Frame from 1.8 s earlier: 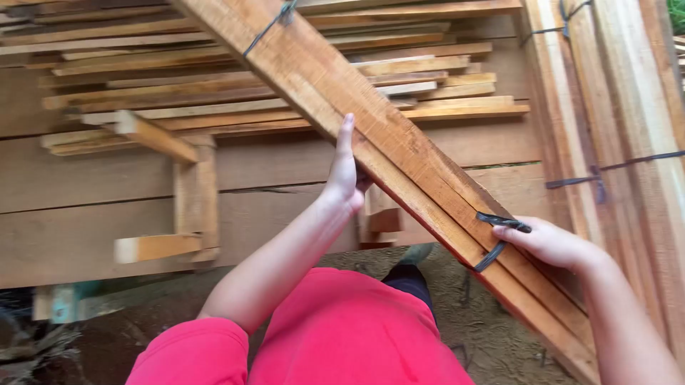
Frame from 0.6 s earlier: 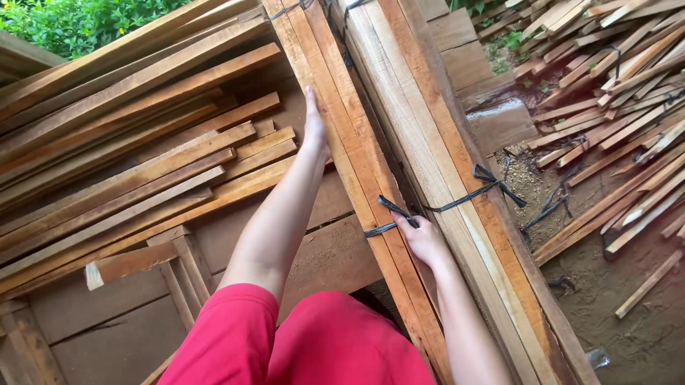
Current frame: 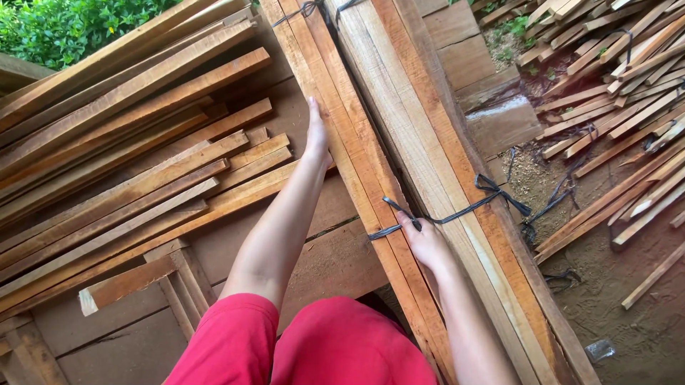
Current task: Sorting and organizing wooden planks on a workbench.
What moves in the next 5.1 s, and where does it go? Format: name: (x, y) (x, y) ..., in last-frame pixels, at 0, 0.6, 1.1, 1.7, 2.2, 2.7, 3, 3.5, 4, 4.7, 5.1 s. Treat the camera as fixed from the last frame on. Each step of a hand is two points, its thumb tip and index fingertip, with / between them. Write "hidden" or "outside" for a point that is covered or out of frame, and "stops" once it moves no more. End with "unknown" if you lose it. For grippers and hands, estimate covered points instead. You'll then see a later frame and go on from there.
tied bundle of wooden planks: (359, 163) (355, 144) (354, 146) (365, 149) (367, 132) (399, 96) stops
left hand: (309, 98)/(324, 110) (327, 96)/(326, 111) (319, 98)/(322, 111) (328, 100)/(325, 106) (303, 117)/(298, 110) (36, 250)/(45, 235) outside outside outside outside outside
right hand: (402, 215)/(411, 225) (387, 256)/(417, 218) (382, 258)/(406, 222) (391, 254)/(401, 229) (395, 245)/(414, 214) (269, 269)/(265, 241) (147, 299)/(130, 280) (142, 240)/(147, 230) (147, 223)/(157, 213) (122, 236)/(144, 221) (30, 183)/(28, 130)

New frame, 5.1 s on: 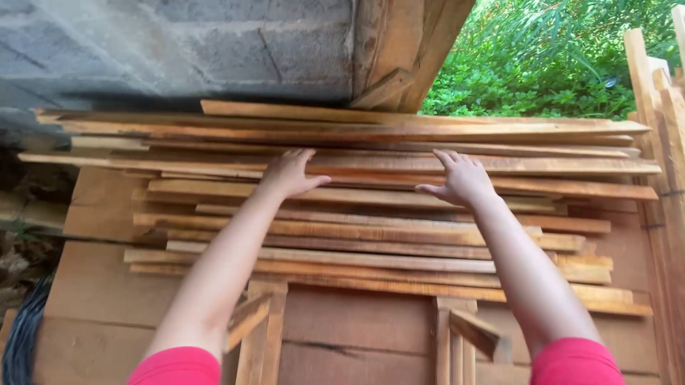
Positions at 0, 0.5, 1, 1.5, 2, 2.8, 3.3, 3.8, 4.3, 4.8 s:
tan plank with orange edge: hidden hidden hidden hidden hidden hidden hidden hidden (397, 118) (415, 212)
reddish-orange saw-marked plank: (385, 165) (385, 165) (385, 165) (372, 143) (379, 191) (365, 229) stops
orange plank with pointed end: (412, 119) (412, 119) (412, 119) (412, 119) (412, 119) (412, 119) (401, 118) (396, 116) (395, 131) (416, 196)
long cream-colored plank: hidden hidden hidden (354, 121) (359, 170) (343, 265) stops
left hand: (325, 179)/(312, 154) (345, 139)/(318, 117) (353, 145)/(325, 120) (353, 144)/(327, 126) (358, 181)/(333, 166) (328, 192)/(316, 188) (330, 120)/(305, 102) (327, 124)/(298, 104) (330, 141)/(308, 117) (308, 230)/(300, 194)
right hand: (420, 187)/(437, 152) (396, 133)/(423, 117) (386, 141)/(418, 124) (388, 146)/(417, 133) (393, 196)/(416, 168) (405, 191)/(419, 182) (419, 123)/(442, 110) (420, 130)/(440, 111) (422, 142)/(445, 119) (418, 222)/(434, 183)

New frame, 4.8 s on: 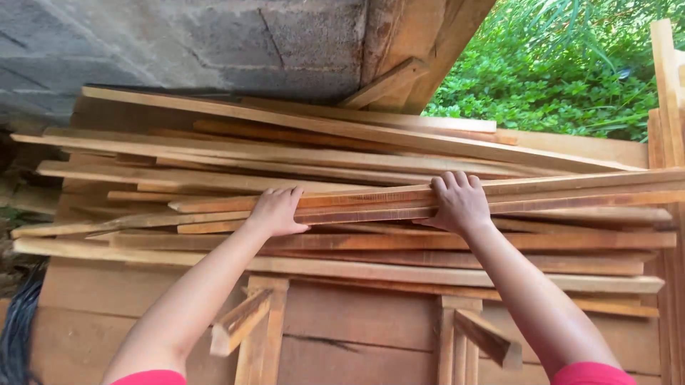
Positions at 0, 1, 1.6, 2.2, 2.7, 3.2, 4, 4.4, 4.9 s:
orange-brown plank with dark middle: (353, 139) (353, 139) (353, 139) (387, 143) (373, 172) (369, 223) (388, 259) (388, 259) (368, 270)
tan plank with orange edge: (417, 213) (413, 249) stops
long pale wooden plank: (364, 130) (361, 115) (368, 126) (374, 128) (363, 158) (358, 219) (369, 233) (365, 238) (398, 230)
orange plank with pointed end: (417, 196) (414, 228) stops
left hand: (306, 229)/(298, 192) (330, 139)/(313, 105) (325, 140)/(314, 118) (324, 143)/(319, 110) (316, 173)/(318, 148) (317, 232)/(316, 208) (314, 225)/(313, 209) (311, 228)/(301, 198) (319, 279)/(317, 254)
right hand: (420, 223)/(437, 183) (415, 143)/(434, 109) (415, 147)/(423, 124) (425, 153)/(433, 126) (413, 184)/(409, 158) (406, 223)/(419, 207) (415, 234)/(423, 215) (406, 234)/(416, 206) (391, 291)/(399, 271)

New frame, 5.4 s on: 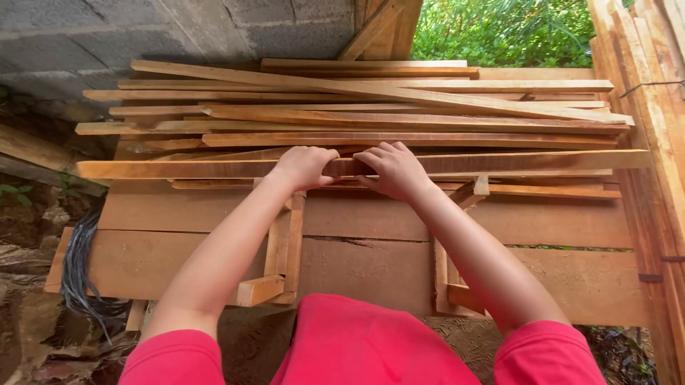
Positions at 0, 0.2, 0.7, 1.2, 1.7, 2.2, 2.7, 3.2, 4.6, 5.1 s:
orange-brown plank with dark middle: (359, 166) (347, 184) (360, 198) (345, 215) (345, 228) (347, 260) (346, 267) (345, 262) (340, 268) (339, 258)
left hand: (329, 182)/(329, 161) (319, 202)/(315, 188) (329, 206)/(326, 199) (325, 222)/(324, 212) (333, 227)/(324, 224) (332, 255)/(325, 260) (333, 266)/(326, 266) (332, 269)/(326, 250) (337, 272)/(321, 264) (334, 264)/(318, 251)
right hand: (359, 177)/(359, 155) (374, 192)/(399, 193) (379, 209)/(382, 198) (372, 222)/(377, 213) (371, 227)/(376, 225) (374, 260)/(379, 255) (375, 272)/(380, 266) (379, 261)/(388, 247) (382, 272)/(397, 269) (380, 263)/(395, 260)

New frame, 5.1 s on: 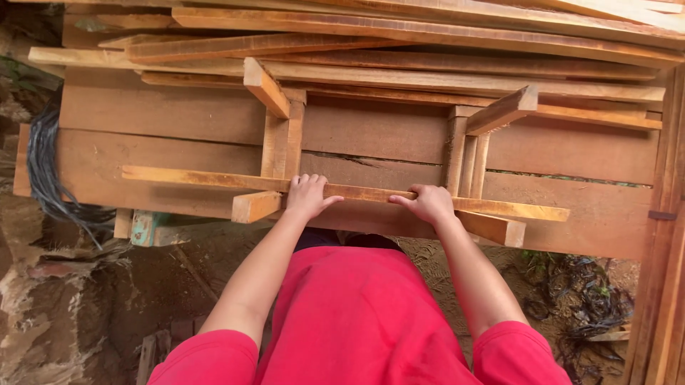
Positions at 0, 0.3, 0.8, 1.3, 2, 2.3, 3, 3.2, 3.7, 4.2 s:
orange-brown plank with dark middle: (347, 192) (347, 197) (350, 202) (353, 213) stops
tan plank with orange edge: (426, 33) (426, 33) (426, 33) (426, 33) (414, 58) (421, 80) (391, 152) (384, 151) (372, 159) (372, 184)
left hand: (341, 199)/(324, 185) (341, 202)/(324, 188) (340, 208)/(328, 191) (359, 143)/(352, 136) (335, 76)/(330, 62) (357, 89)/(336, 61) (354, 163)/(351, 148) (348, 161)/(347, 149) (344, 171)/(342, 159) (354, 180)/(345, 179)
right hand: (391, 200)/(408, 198) (390, 204)/(406, 202) (391, 210)/(406, 206) (396, 124)/(407, 121) (432, 78)/(449, 63) (435, 102)/(457, 76) (393, 162)/(399, 137) (385, 163)/(389, 143) (379, 172)/(383, 158) (376, 180)/(383, 183)

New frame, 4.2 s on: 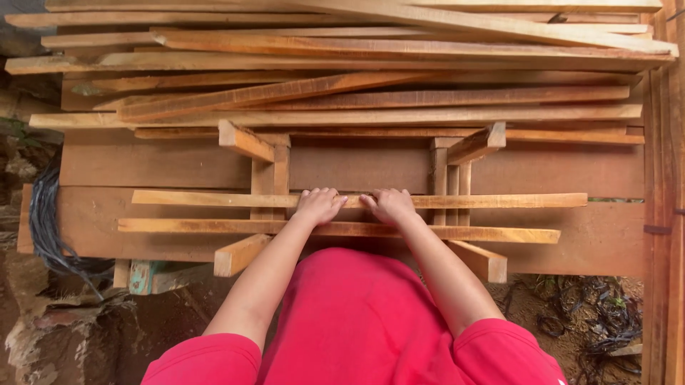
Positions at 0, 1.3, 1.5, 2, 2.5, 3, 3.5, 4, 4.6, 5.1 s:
tan plank with orange edge: (360, 201) (366, 204) (364, 210) (366, 217) (366, 215) (361, 212) (367, 230) stops
reddish-orange saw-marked plank: (353, 81) (353, 81) (353, 81) (353, 81) (353, 81) (353, 81) (353, 81) (351, 69) (352, 74) (372, 119)
orange plank with pointed end: (405, 50) (405, 50) (405, 50) (405, 50) (405, 50) (405, 50) (405, 50) (390, 31) (414, 40) (414, 40)
left hand: (343, 198)/(336, 198) (349, 239)/(337, 196) (346, 236)/(336, 200) (347, 238)/(336, 209) (347, 237)/(335, 209) (362, 213)/(336, 204) (344, 106)/(336, 93) (337, 102)/(331, 90) (325, 103)/(320, 88) (334, 143)/(315, 123)
right hand: (365, 196)/(373, 200) (360, 211)/(376, 202) (359, 217)/(368, 203) (360, 226)/(369, 210) (358, 226)/(370, 210) (356, 206)/(369, 206) (388, 84)/(400, 59) (385, 56)/(396, 30) (402, 100)/(403, 80) (409, 137)/(414, 120)

